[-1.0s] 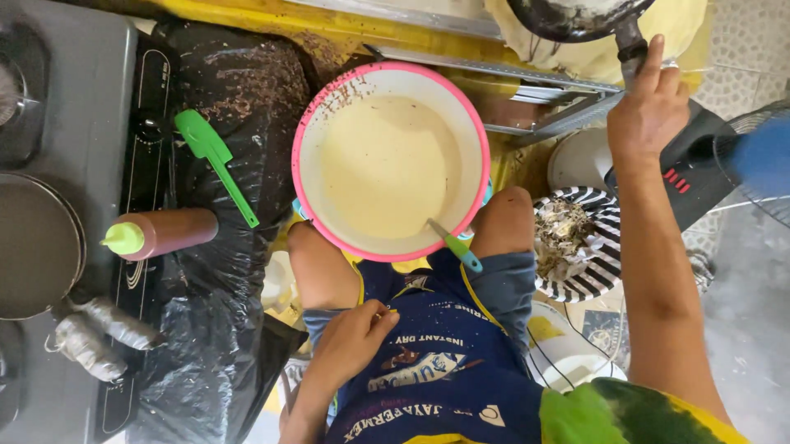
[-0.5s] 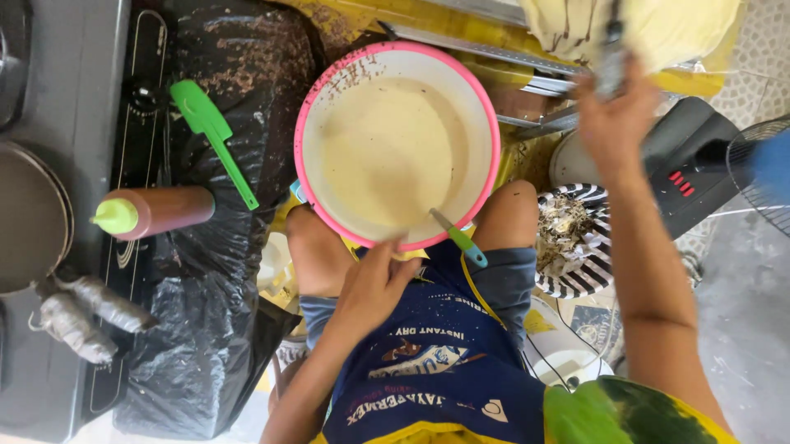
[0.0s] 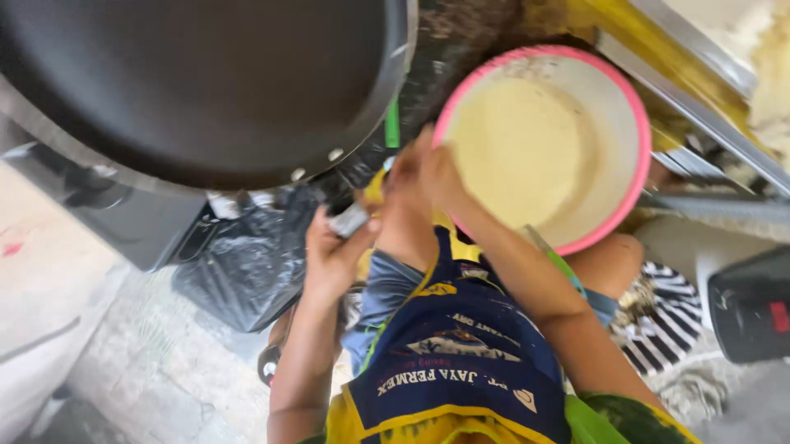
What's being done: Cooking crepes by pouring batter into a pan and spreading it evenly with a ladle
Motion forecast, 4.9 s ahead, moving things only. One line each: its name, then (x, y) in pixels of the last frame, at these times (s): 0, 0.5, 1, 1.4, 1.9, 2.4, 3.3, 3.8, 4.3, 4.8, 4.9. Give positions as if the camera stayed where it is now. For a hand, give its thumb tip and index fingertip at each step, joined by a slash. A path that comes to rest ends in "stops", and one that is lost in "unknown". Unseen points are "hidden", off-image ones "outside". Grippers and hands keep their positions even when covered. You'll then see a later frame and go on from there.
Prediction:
black frying pan with wrapped handle: (204, 68) (202, 99) (604, 154) (710, 370) (696, 374) (747, 362) (747, 376) (754, 381) (753, 373) (724, 405) (730, 404)
green plastic spatula: (393, 123) (393, 55) (660, 223) (703, 359) (671, 384) (679, 390) (672, 400) (680, 395) outside outside (732, 439)
left hand: (392, 230)/(373, 205) (317, 229)/(305, 226) (521, 267)/(501, 267) (614, 391)/(594, 367) (620, 390)/(597, 357) (654, 379)/(626, 340) (635, 351)/(635, 319) (639, 355)/(636, 324) (639, 367)/(627, 345) (614, 386)/(603, 389) (616, 384)/(605, 391)
right hand: (429, 131)/(412, 133) (392, 90)/(404, 57) (617, 271)/(648, 246) (654, 362)/(674, 354) (635, 382)/(643, 375) (633, 408)/(649, 397) (640, 413)/(652, 395) (649, 415)/(660, 399) outside (688, 423)/(692, 418) (692, 422)/(689, 417)

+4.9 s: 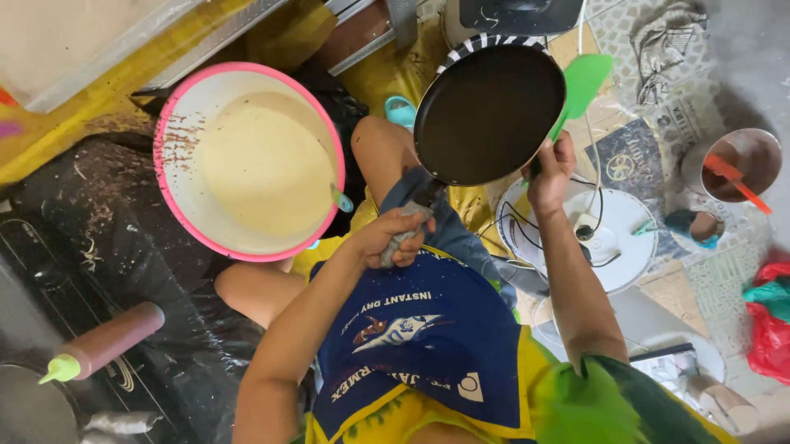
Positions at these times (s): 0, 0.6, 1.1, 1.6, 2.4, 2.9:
black frying pan with wrapped handle: (490, 115) (494, 115) (467, 94) (479, 60) outside outside
green plastic spatula: (571, 105) (482, 166) (525, 115) (550, 108) (88, 96) (25, 79)
left hand: (421, 216)/(427, 227) (436, 201)/(416, 188) (380, 149)/(381, 153) (394, 209)/(373, 196) outside outside
right hand: (547, 131)/(544, 129) (532, 167)/(521, 156) (551, 138)/(547, 128) (541, 135)/(546, 129) (147, 109)/(97, 84) (50, 88)/(1, 66)

